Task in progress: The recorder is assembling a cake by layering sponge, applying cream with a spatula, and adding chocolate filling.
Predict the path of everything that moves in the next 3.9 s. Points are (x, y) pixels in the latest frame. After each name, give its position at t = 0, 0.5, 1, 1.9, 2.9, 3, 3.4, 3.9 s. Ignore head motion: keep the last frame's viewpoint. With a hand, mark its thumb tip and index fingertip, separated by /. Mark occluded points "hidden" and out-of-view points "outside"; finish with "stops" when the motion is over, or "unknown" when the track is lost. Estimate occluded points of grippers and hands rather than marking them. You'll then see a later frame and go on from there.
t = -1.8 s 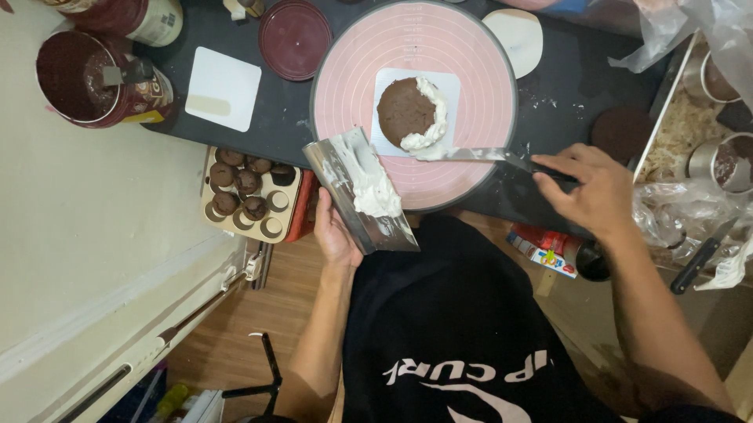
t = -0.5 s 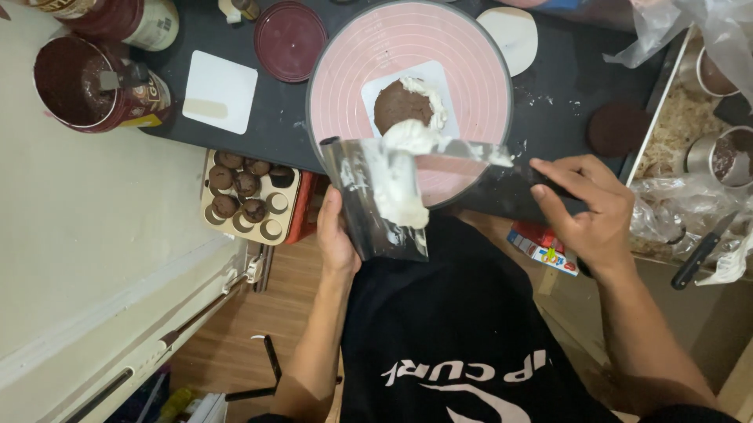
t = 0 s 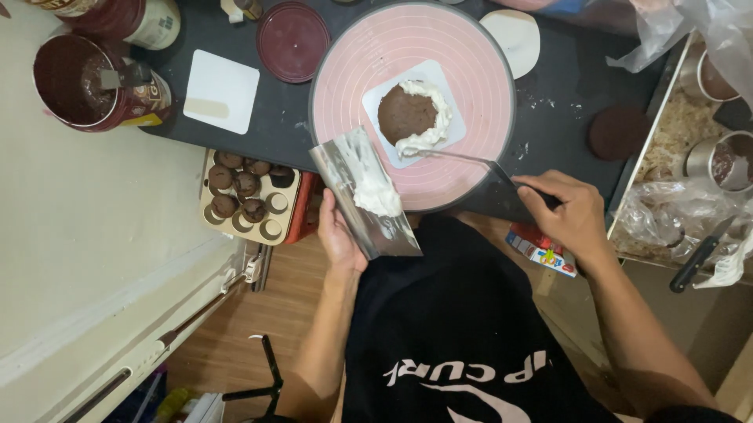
offset spatula with black handle: (488, 166) (496, 160) (502, 169) (505, 186) (489, 166) (488, 165) (505, 150) (512, 204)
metal bench scraper: (366, 194) (376, 199) (381, 206) (373, 184) (366, 194) (369, 195) (376, 195) (375, 187)
left hand: (326, 192)/(357, 174) (337, 194)/(359, 174) (341, 200)/(370, 178) (334, 186)/(355, 183) (324, 196)/(354, 177) (326, 196)/(357, 179) (334, 194)/(365, 181) (330, 190)/(351, 174)
right hand: (524, 192)/(517, 177) (534, 185)/(534, 176) (539, 193)/(540, 178) (551, 213)/(548, 191) (524, 194)/(520, 184) (525, 190)/(523, 181) (556, 181)/(556, 171) (565, 220)/(561, 198)

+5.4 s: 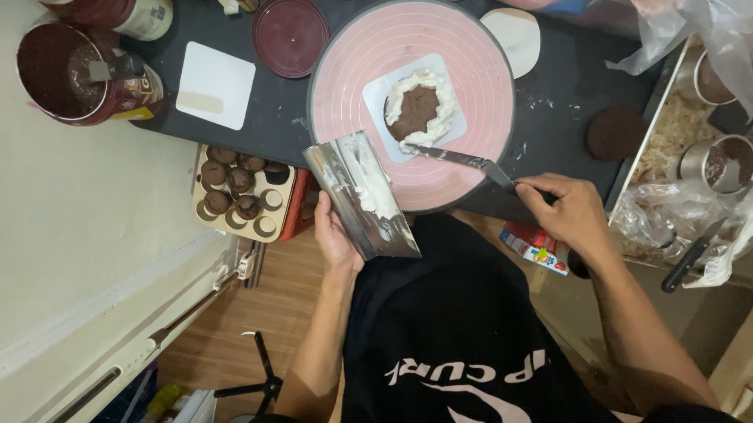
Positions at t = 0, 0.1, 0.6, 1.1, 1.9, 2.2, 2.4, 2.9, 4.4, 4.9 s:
offset spatula with black handle: (482, 165) (485, 163) (505, 159) (499, 153) (487, 181) (498, 146) (489, 164) (495, 191) (473, 154) (490, 151)
metal bench scraper: (362, 196) (364, 197) (371, 200) (385, 203) (382, 194) (389, 201) (380, 199) (370, 202) (352, 201) (364, 200)
left hand: (320, 194)/(352, 179) (321, 195)/(353, 179) (329, 194)/(350, 172) (342, 199)/(370, 186) (345, 200)/(358, 191) (349, 203)/(365, 194) (336, 191)/(358, 186) (323, 179)/(347, 176) (311, 196)/(340, 188) (324, 193)/(345, 184)
right hand: (521, 188)/(519, 181) (523, 188)/(522, 181) (545, 187)/(548, 172) (540, 188)/(539, 168) (521, 205)/(518, 182) (527, 185)/(530, 165) (538, 194)/(530, 184) (550, 198)/(536, 200) (507, 180)/(504, 169) (525, 184)/(528, 171)

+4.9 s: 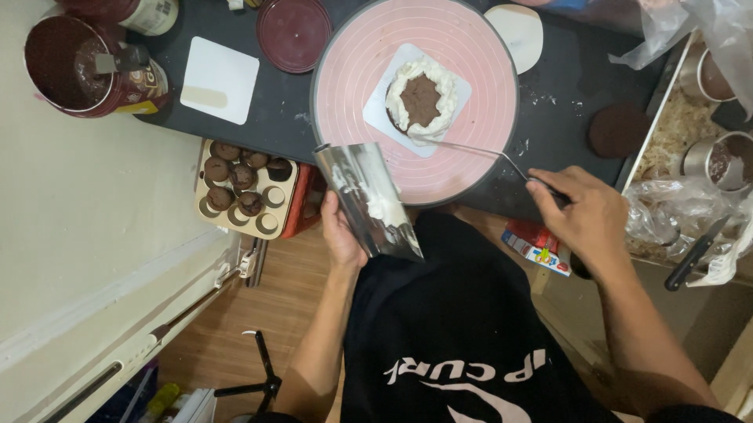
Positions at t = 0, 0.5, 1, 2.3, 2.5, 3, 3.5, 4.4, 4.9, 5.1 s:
offset spatula with black handle: (494, 153) (496, 154) (503, 144) (500, 162) (489, 161) (488, 150) (510, 155) (492, 206) (503, 132) (505, 150)
metal bench scraper: (368, 201) (361, 195) (380, 198) (359, 197) (364, 201) (371, 204) (353, 185) (364, 186) (387, 212) (353, 193)
left hand: (328, 193)/(349, 184) (321, 192)/(352, 173) (338, 193)/(367, 182) (318, 200)/(345, 187) (323, 202)/(351, 188) (328, 205)/(354, 189) (314, 181)/(349, 175) (322, 190)/(343, 191) (342, 207)/(360, 184) (311, 195)/(342, 177)
right hand: (529, 186)/(533, 173) (534, 181)/(536, 165) (535, 176)/(535, 162) (536, 194)/(536, 174) (524, 190)/(524, 173) (521, 179)/(522, 171) (554, 183)/(560, 170) (532, 222)/(532, 197) (534, 179)/(541, 156) (540, 182)/(541, 163)

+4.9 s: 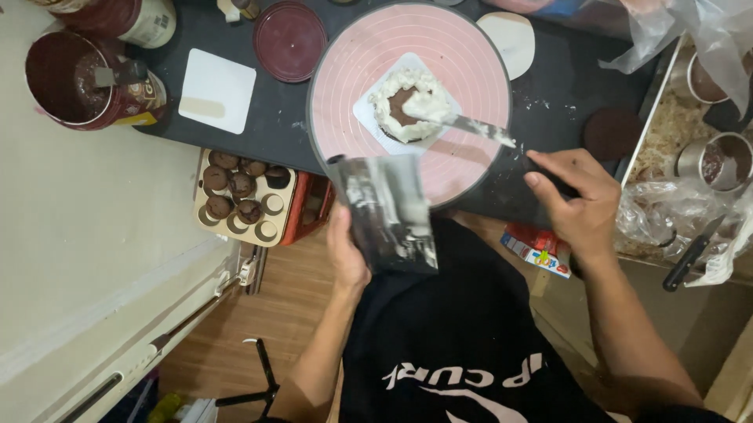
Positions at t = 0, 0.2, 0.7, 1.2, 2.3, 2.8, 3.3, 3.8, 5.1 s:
offset spatula with black handle: (497, 134) (499, 152) (481, 149) (501, 142) (472, 166) (512, 153) (503, 164) (502, 138) (447, 138)
metal bench scraper: (384, 214) (350, 195) (347, 191) (350, 189) (350, 190) (340, 183) (341, 189) (350, 189) (345, 181)
left hand: (339, 208)/(356, 186) (308, 197)/(339, 180) (307, 196)/(335, 174) (308, 196)/(334, 176) (308, 196)/(334, 176) (298, 195)/(323, 171) (300, 197)/(325, 174) (307, 198)/(332, 178) (300, 193)/(325, 171)
right hand: (527, 180)/(533, 157) (533, 183)/(534, 164) (519, 172)/(519, 163) (540, 170)/(545, 161) (508, 198)/(516, 178) (544, 193)/(562, 166) (537, 193)/(548, 173) (544, 162)/(552, 147) (498, 153)/(503, 129)

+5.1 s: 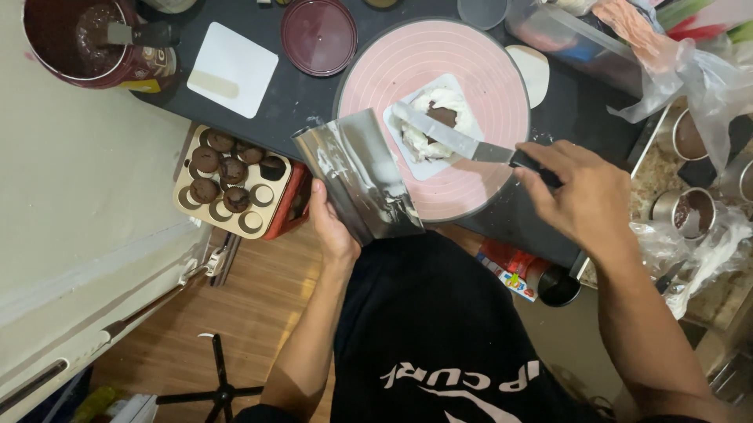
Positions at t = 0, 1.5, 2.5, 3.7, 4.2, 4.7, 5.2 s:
offset spatula with black handle: (473, 149) (488, 139) (482, 137) (495, 132) (530, 154) (552, 161) (550, 155)
metal bench scraper: (359, 177) (349, 170) (330, 160) (358, 183) (346, 170) (353, 172) (348, 165)
left hand: (312, 183)/(339, 165) (304, 174)/(332, 157) (284, 168)/(316, 147) (312, 183)/(343, 165) (300, 176)/(331, 156) (308, 176)/(334, 158) (303, 170)/(331, 152)
right hand: (520, 170)/(527, 148) (536, 159)/(546, 137) (535, 151)/(543, 132) (550, 146)/(557, 123) (581, 176)/(587, 156) (611, 175)/(622, 149) (617, 162)/(624, 134)

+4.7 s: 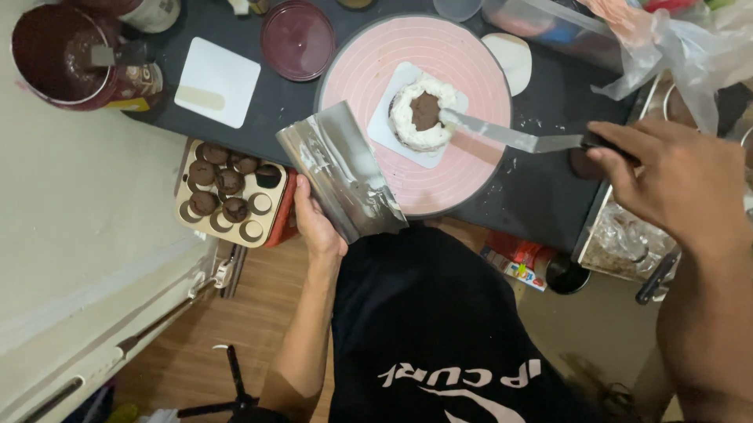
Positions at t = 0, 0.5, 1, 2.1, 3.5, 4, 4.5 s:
offset spatula with black handle: (532, 143) (529, 137) (527, 134) (523, 139) (626, 223) (629, 236) (653, 204)
metal bench scraper: (341, 173) (336, 166) (333, 160) (337, 157) (530, 203) (560, 225) (565, 214)
pink cake turntable: (415, 115) (416, 121) (417, 121) (424, 118) (427, 138) stops
small cream-covered chocolate cake on white square board: (425, 113) (425, 119) (426, 118) (432, 114) (446, 135) stops
left hand: (297, 180)/(322, 161) (291, 174)/(318, 155) (289, 169)/(313, 151) (292, 163)/(316, 145) (526, 210)/(560, 233) (556, 206)/(566, 246) (557, 194)/(565, 229)
right hand: (590, 150)/(599, 124) (594, 138)/(599, 109) (589, 138)/(592, 109) (577, 142)/(585, 122) (649, 260)/(662, 241) (670, 284)/(688, 264) (651, 263)/(680, 258)

